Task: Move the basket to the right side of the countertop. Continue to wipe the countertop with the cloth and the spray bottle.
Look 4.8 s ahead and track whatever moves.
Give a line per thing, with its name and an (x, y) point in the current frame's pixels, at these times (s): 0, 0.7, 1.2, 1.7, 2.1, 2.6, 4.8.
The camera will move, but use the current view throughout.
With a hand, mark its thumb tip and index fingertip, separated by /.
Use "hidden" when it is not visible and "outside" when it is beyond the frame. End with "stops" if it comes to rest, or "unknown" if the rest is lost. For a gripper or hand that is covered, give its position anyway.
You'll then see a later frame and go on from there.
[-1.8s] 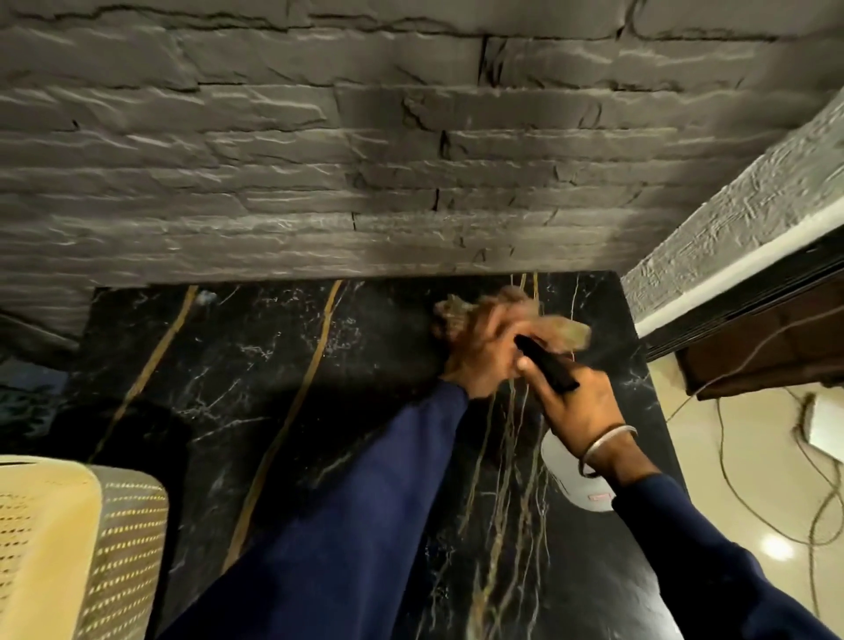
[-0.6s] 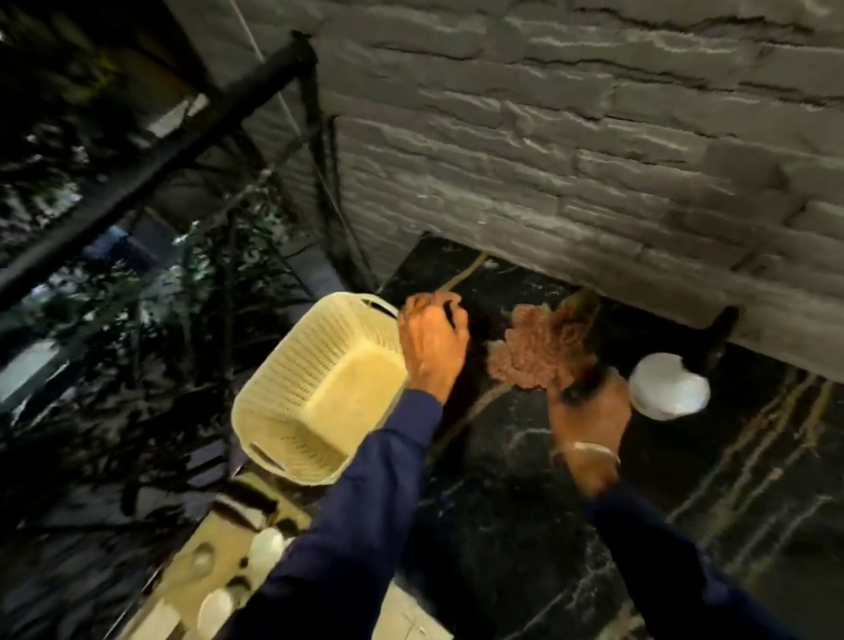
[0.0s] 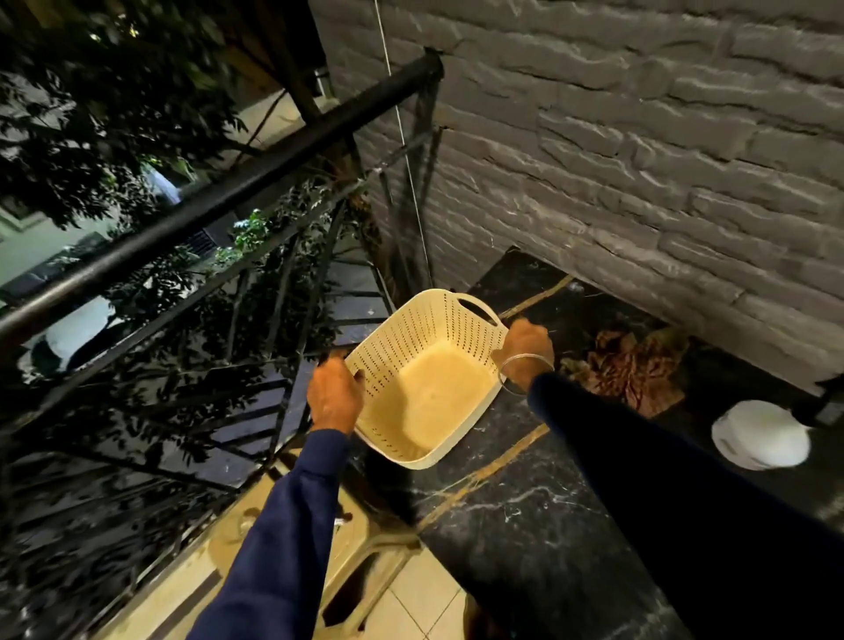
reddish-brown patterned cloth: (630, 369) (630, 369) (630, 369) (630, 369) (630, 369) (641, 372) (522, 285)
white spray bottle with black nozzle: (766, 433) (766, 433) (766, 433) (766, 433) (766, 433) (766, 433) (642, 382)
cream plastic basket: (425, 380) (541, 430) (739, 598) outside outside outside hidden
left hand: (360, 374)/(343, 360) (463, 435)/(462, 419) (624, 595)/(618, 550) outside outside (678, 434)/(672, 409) (539, 287)/(531, 277)
right hand: (495, 354)/(512, 340) (683, 378)/(684, 369) outside outside outside outside (608, 292)/(594, 312)

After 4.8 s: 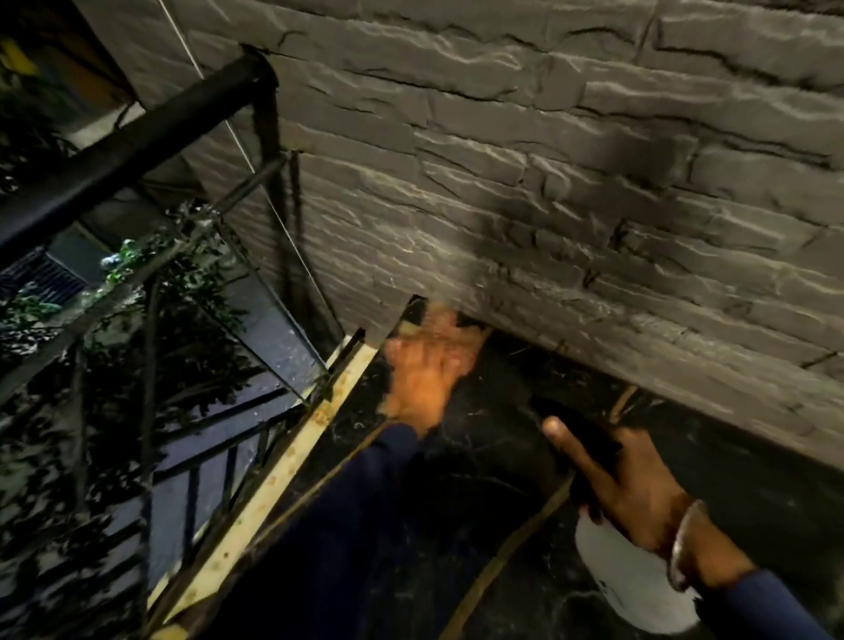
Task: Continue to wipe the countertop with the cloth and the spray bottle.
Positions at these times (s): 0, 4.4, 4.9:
reddish-brown patterned cloth: (435, 343) (489, 407) (498, 405)
white spray bottle with black nozzle: (622, 544) outside outside
left hand: (455, 359)/(443, 342) (499, 463)/(496, 428) unknown
right hand: (555, 429)/(537, 444) (634, 630)/(594, 573) unknown

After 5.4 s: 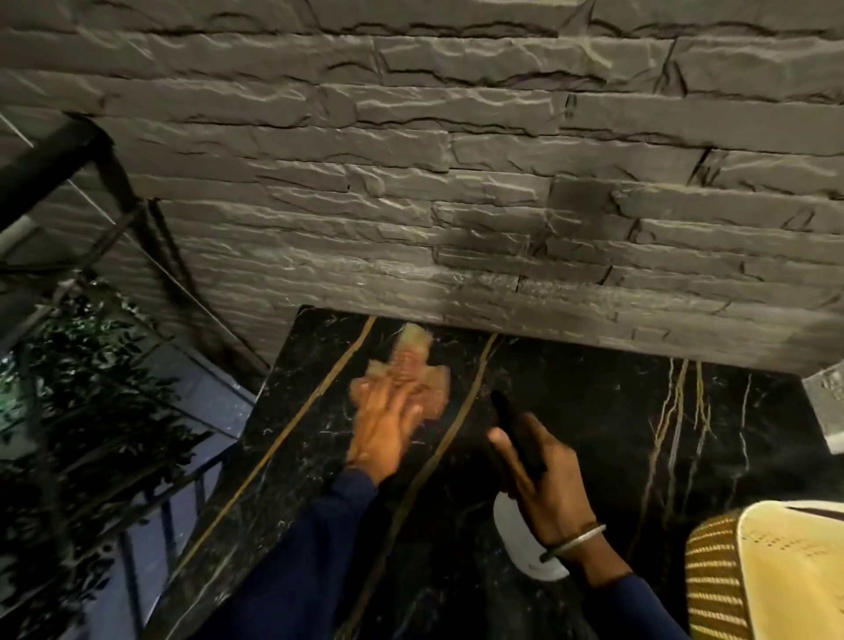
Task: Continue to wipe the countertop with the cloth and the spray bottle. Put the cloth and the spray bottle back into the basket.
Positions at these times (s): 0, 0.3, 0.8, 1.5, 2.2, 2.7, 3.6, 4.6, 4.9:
reddish-brown patterned cloth: (405, 379) (347, 425) (376, 472) (797, 549) outside outside outside (694, 609) (414, 597)
white spray bottle with black nozzle: (526, 511) (476, 479) (478, 505) outside outside outside outside outside (534, 549)
cream plastic basket: (781, 579) (781, 579) (781, 579) (781, 579) (781, 579) (781, 579) outside (668, 547) (449, 518)
left hand: (420, 408)/(415, 384) (363, 457)/(345, 441) (396, 499)/(387, 464) (756, 535)/(774, 475) outside (826, 628)/(841, 604) outside/(835, 510) (593, 460)/(568, 462) (307, 525)/(295, 555)
right hand: (495, 437)/(492, 433) (462, 435)/(471, 417) (471, 461)/(489, 433) outside outside outside outside outside (612, 533)/(617, 561)

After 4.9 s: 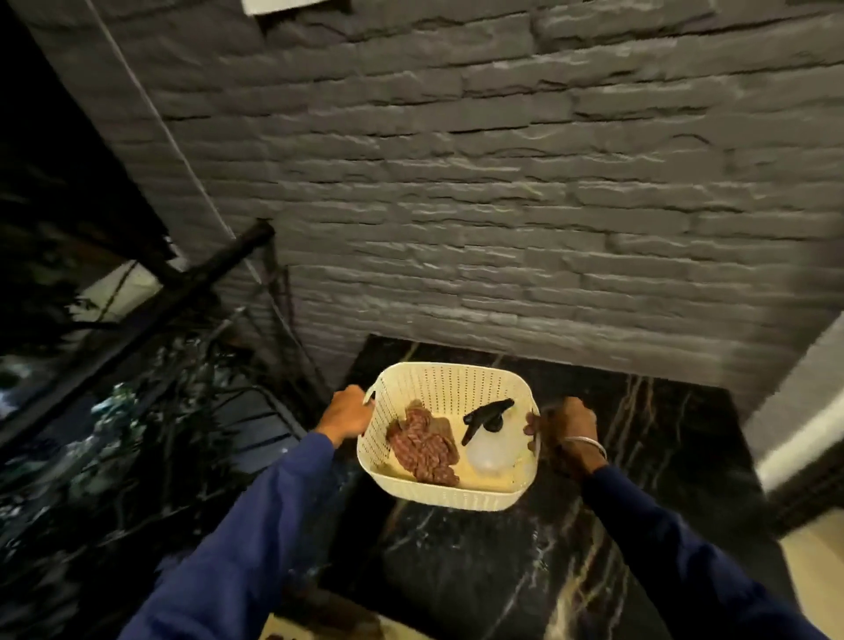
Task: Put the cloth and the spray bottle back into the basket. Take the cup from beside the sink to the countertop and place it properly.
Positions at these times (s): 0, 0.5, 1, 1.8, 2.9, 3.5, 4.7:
reddish-brown patterned cloth: (423, 445) (323, 479) (330, 481) stops
white spray bottle with black nozzle: (493, 439) (363, 420) (351, 421) (357, 415) stops
cream plastic basket: (450, 435) (345, 448) (342, 450) (344, 438) stops
white cup: hidden hidden outside hidden outside (137, 510) (506, 348)
white cup: hidden hidden outside outside outside (200, 475) (588, 350)
left hand: (373, 404)/(366, 421) (281, 486)/(288, 493) (298, 505)/(302, 501) outside outside (160, 531)/(152, 493) (523, 366)/(497, 341)
right hand: (527, 416)/(529, 430) (375, 377)/(386, 382) (350, 378)/(356, 377) (124, 584)/(147, 579) outside (196, 514)/(195, 464) (571, 357)/(594, 333)

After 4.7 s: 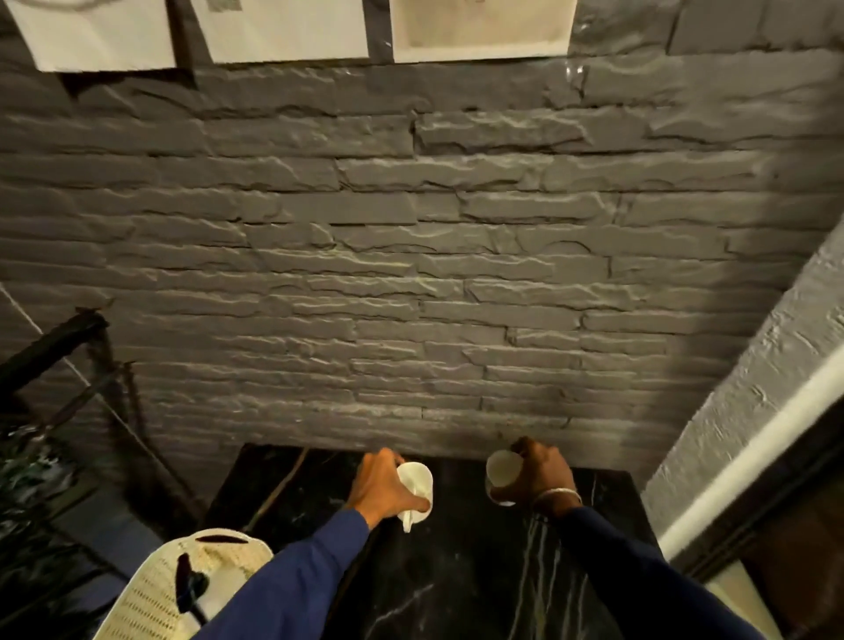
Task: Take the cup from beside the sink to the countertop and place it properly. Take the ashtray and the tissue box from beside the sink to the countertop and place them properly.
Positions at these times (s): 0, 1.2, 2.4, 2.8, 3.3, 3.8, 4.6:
white cup: (413, 488) (446, 468) stops
left hand: (435, 508)/(404, 469) (462, 485)/(440, 461) (456, 470)/(432, 447) (398, 438)/(389, 423) outside outside outside
right hand: (488, 490)/(509, 452) (479, 476)/(517, 455) (497, 452)/(520, 429) (442, 448)/(444, 428) (32, 607)/(68, 601) outside outside

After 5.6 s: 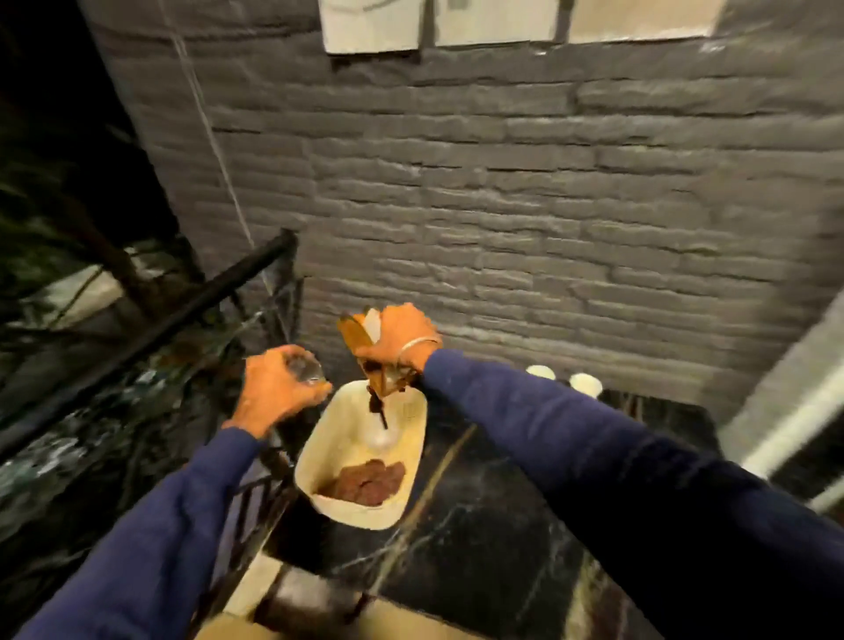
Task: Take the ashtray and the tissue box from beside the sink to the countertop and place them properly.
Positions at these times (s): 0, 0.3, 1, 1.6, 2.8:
small clear glass ashtray: (305, 371) (493, 341) (614, 377) (637, 393) (648, 380)
wooden tissue holder with white tissues: (376, 351) (549, 335) (688, 407) (694, 411) (697, 401)
left hand: (332, 396)/(313, 373) (513, 354)/(494, 331) (626, 396)/(615, 372) (651, 409)/(640, 385) (649, 380)/(636, 350)
right hand: (354, 353)/(380, 333) (524, 333)/(549, 318) (687, 387)/(698, 387) (685, 398)/(698, 398) (671, 389)/(695, 371)

